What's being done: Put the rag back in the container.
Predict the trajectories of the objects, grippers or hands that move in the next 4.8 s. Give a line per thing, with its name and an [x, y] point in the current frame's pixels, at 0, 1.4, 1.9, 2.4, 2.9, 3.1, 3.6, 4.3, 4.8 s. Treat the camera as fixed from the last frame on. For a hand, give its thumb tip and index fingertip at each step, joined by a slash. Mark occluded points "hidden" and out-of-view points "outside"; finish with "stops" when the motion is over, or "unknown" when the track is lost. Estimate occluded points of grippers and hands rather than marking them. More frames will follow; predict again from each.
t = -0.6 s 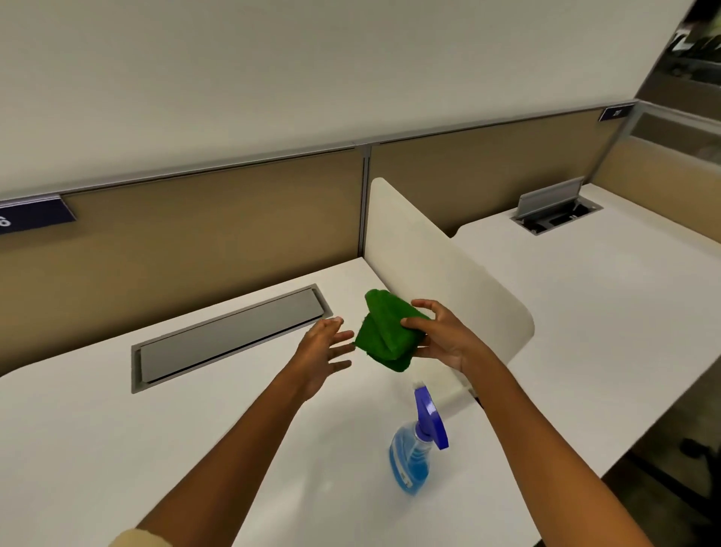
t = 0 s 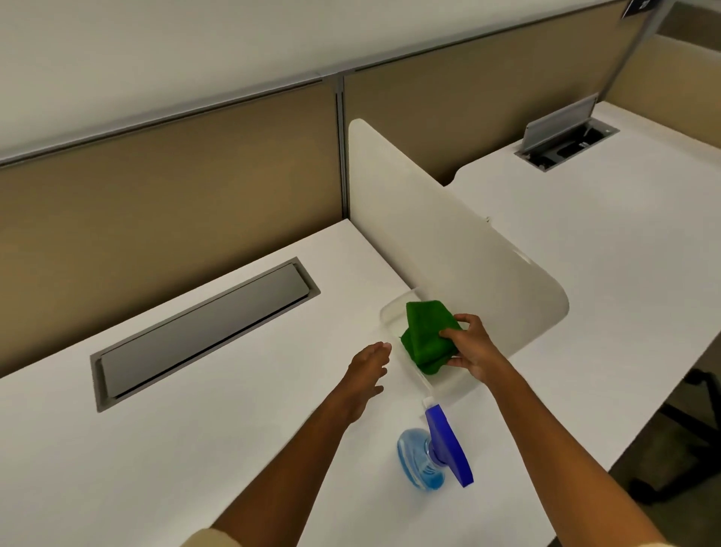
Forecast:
green rag: [429, 336] [443, 363] stops
blue spray bottle: [431, 453] [431, 453] [431, 453] [431, 453] [431, 453] [431, 453] [427, 460] [417, 360] [425, 292]
left hand: [388, 346]/[385, 346] [355, 350]/[332, 333] [307, 399]/[266, 354] [251, 522]/[215, 450] outside/[247, 467] [292, 527]/[259, 457] [309, 499]/[278, 432] [340, 395]/[307, 345] [353, 349]/[321, 309]
right hand: [438, 334]/[449, 319] [412, 313]/[419, 294] [295, 362]/[307, 309] [301, 490]/[317, 429] [406, 502]/[420, 514] [414, 486]/[452, 466] [417, 469]/[434, 431] [406, 347]/[436, 324] [417, 271]/[444, 263]

